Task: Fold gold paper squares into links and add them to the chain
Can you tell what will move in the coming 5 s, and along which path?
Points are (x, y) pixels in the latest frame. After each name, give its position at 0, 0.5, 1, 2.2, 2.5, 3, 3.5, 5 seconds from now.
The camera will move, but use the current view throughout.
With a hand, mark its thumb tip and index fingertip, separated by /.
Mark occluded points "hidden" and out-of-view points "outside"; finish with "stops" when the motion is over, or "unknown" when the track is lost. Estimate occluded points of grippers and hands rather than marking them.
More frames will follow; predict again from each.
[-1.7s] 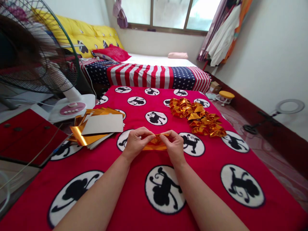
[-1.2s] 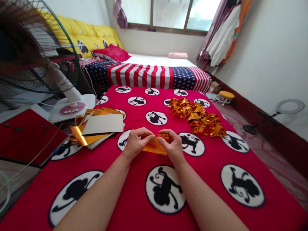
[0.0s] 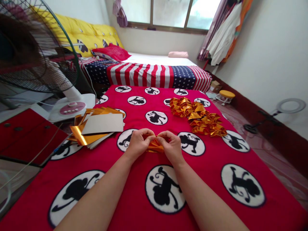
gold foil paper square: (155, 144) (155, 141) stops
left hand: (154, 136)/(155, 137) (152, 133)/(155, 131) (156, 136)/(153, 122) (155, 136)/(151, 127) (153, 133)/(147, 126) (154, 134)/(149, 126) (155, 135)/(150, 128) (153, 130)/(151, 131)
right hand: (158, 138)/(157, 138) (161, 135)/(161, 135) (161, 134)/(161, 135) (157, 137)/(159, 133) (161, 134)/(162, 134) (159, 135)/(161, 132) (159, 135)/(161, 136) (159, 134)/(161, 136)

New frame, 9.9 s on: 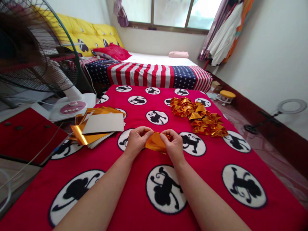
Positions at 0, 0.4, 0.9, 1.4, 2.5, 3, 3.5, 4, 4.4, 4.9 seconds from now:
left hand: (154, 131)/(153, 133) (155, 133)/(155, 134) (155, 133)/(155, 135) (155, 135)/(155, 135) (149, 128)/(148, 129) (150, 128)/(149, 129) stops

